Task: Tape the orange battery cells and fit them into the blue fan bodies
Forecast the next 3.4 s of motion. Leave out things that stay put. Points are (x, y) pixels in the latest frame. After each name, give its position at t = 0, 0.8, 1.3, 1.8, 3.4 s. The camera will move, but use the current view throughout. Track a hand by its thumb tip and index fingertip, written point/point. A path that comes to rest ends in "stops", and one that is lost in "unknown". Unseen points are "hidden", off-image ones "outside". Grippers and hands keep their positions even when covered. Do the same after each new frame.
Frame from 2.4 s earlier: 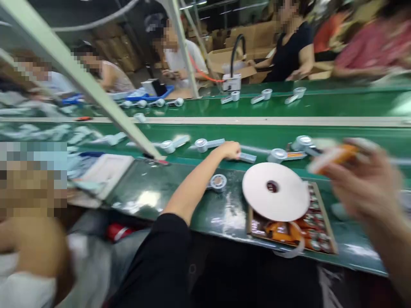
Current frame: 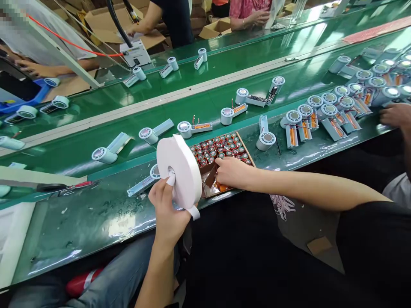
white foam tape roll: (179, 171) (187, 172) (189, 174) (196, 170) (206, 163)
light blue fan body: (154, 133) (154, 133) (154, 133) (154, 133) (180, 135)
orange battery cell: (222, 185) (252, 142) (239, 144) (245, 165) (198, 118)
left hand: (192, 198)/(175, 175) (186, 199)/(188, 180) (183, 204)/(193, 185) (191, 196)/(204, 186) (185, 141)/(186, 139)
right hand: (222, 180)/(224, 182) (237, 148)/(247, 136) (234, 156)/(246, 154) (244, 165)/(240, 143) (197, 127)/(194, 112)

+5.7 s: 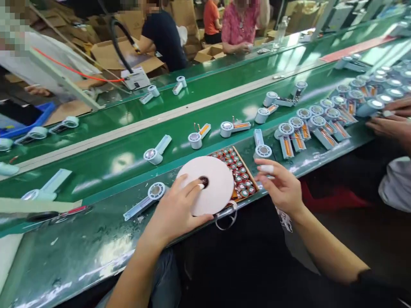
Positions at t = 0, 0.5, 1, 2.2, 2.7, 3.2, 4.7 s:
white foam tape roll: (205, 185) (195, 191) (184, 198) (192, 188) (220, 197) (209, 183) (209, 183)
light blue fan body: (157, 151) (157, 151) (157, 151) (157, 151) (157, 151) (180, 135) (194, 147)
orange battery cell: hidden (233, 190) (232, 195) (247, 175) (304, 138) (255, 162) (197, 140)
right hand: (262, 181)/(258, 173) (227, 276)/(228, 265) (238, 195)/(234, 198) (246, 176)/(242, 165) (307, 142)/(306, 134) (261, 166)/(270, 152) (207, 146)/(205, 144)

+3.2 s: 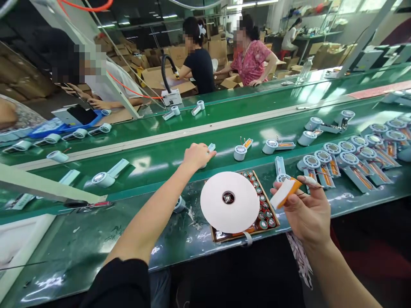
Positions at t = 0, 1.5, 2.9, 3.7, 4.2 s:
white foam tape roll: (230, 201) (230, 201) (230, 201) (218, 187) hidden
light blue fan body: (207, 151) (216, 164) (221, 157) (260, 160) (260, 160)
orange battery cell: (287, 193) (225, 160) (258, 152) stops
left hand: (213, 154)/(208, 156) (220, 160)/(219, 161) (221, 149)/(217, 147) (207, 215)/(214, 195) unknown
right hand: (289, 197)/(299, 183) (227, 164)/(226, 162) (242, 153)/(237, 150) (249, 274)/(254, 279) (244, 223)/(247, 226)

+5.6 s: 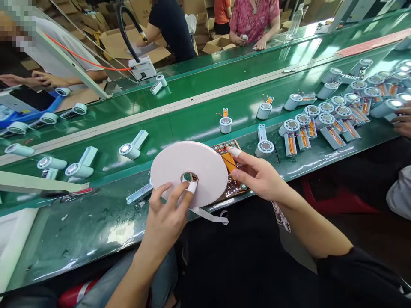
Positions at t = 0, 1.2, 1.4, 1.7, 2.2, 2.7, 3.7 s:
white foam tape roll: (189, 175) (206, 176) stops
light blue fan body: (141, 193) (141, 193) (141, 193) (156, 182) (176, 168) (189, 142) (201, 131)
orange battery cell: (230, 163) (225, 212) (221, 226) (250, 203) (262, 191) (255, 177) (209, 124)
left hand: (178, 201)/(192, 190) (216, 193)/(217, 180) (223, 206)/(232, 200) (160, 184)/(155, 181) (178, 172)/(168, 173) (182, 150)/(187, 149) (203, 125)/(202, 124)
right hand: (234, 170)/(227, 147) (235, 226)/(227, 189) (228, 236)/(219, 222) (260, 212)/(251, 189) (269, 199)/(264, 182) (265, 187)/(263, 171) (212, 129)/(209, 124)

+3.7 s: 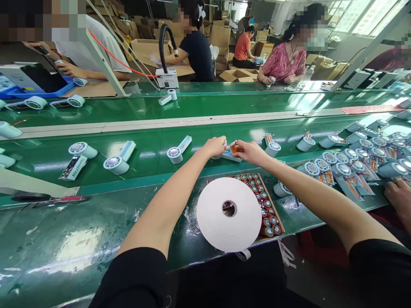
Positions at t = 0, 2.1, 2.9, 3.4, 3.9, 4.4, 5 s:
white foam tape roll: (229, 213) (211, 217) (213, 215) (211, 212) (210, 208) (246, 219) (236, 205)
light blue fan body: (225, 154) (274, 152) stops
light blue fan body: (179, 151) (179, 151) (179, 151) (179, 151) (179, 151) (179, 151) (223, 144)
orange battery cell: (236, 150) (283, 154) stops
orange battery cell: hidden (283, 228) (354, 269) (357, 276) (386, 256) outside (369, 219)
left hand: (226, 148)/(224, 147) (219, 259)/(211, 224) (211, 251)/(216, 233) (198, 247)/(215, 249) (223, 251)/(246, 254) (239, 253)/(258, 242) (229, 153)/(223, 145)
right hand: (235, 155)/(233, 149) (279, 234)/(275, 231) (316, 233)/(302, 216) (290, 226)/(283, 224) (328, 231)/(320, 198) (380, 205)/(407, 206) (348, 216)/(364, 208)

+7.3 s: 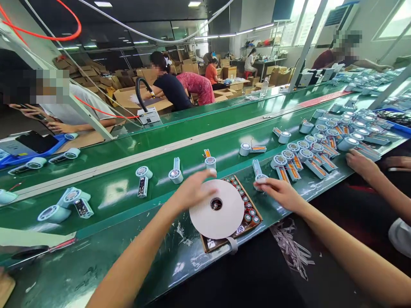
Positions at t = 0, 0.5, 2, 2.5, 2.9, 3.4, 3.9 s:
white foam tape roll: (216, 208) (207, 197) (198, 212) (192, 218) (189, 210) (224, 204) (224, 206)
light blue fan body: (175, 172) (175, 172) (175, 172) (175, 172) (175, 172) (175, 172) (211, 158)
orange battery cell: hidden hidden (229, 199) (247, 199) (240, 196) (310, 158) (274, 191)
left hand: (218, 190)/(217, 176) (207, 226)/(205, 202) (209, 244)/(193, 215) (189, 249)/(198, 230) (199, 246)/(202, 225) (232, 244)/(228, 213) (215, 164)/(212, 157)
right hand: (261, 185)/(253, 183) (246, 239)/(239, 235) (239, 221)/(239, 218) (247, 209)/(245, 192) (239, 213)/(234, 193) (311, 160)/(320, 151) (272, 193)/(276, 179)

